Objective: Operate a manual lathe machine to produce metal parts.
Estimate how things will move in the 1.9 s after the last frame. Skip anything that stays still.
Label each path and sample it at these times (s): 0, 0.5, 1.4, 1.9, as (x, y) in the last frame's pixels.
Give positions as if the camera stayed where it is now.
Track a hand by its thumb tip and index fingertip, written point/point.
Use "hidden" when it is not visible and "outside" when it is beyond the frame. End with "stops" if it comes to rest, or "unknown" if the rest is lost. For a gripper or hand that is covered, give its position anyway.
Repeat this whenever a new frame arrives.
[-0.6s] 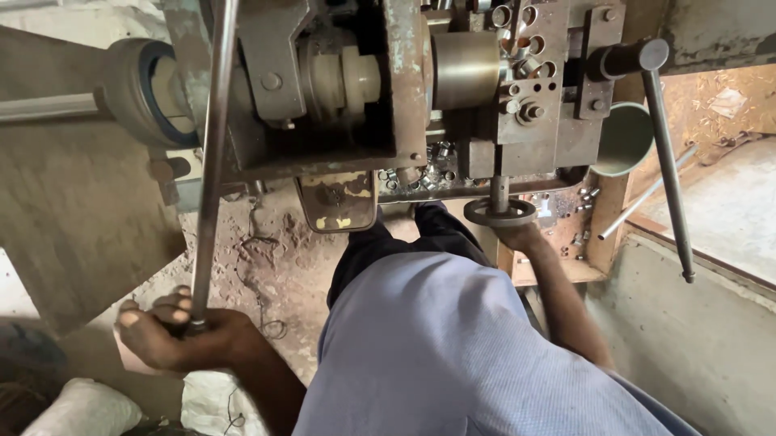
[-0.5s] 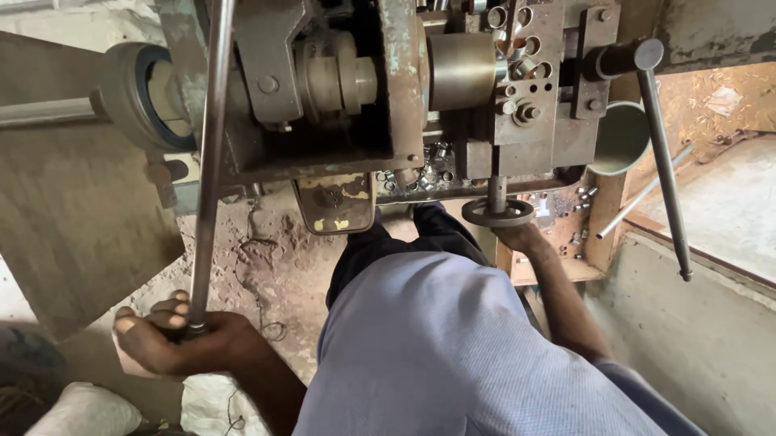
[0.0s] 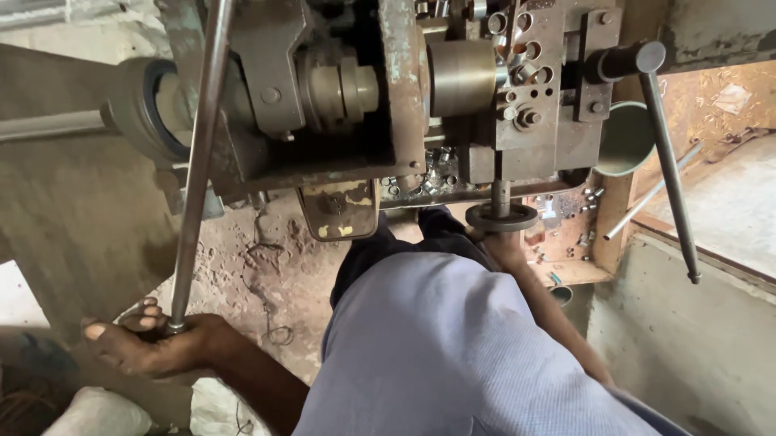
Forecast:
long polished steel lever: (199, 163) (198, 171) (200, 174) (210, 175)
left hand: (124, 317)/(79, 329) (120, 325)/(103, 319) (132, 323)/(102, 324) (168, 319)/(133, 324)
right hand: (489, 224)/(488, 219) (558, 207)/(525, 232) (502, 219)/(493, 221) (493, 218)/(480, 208)

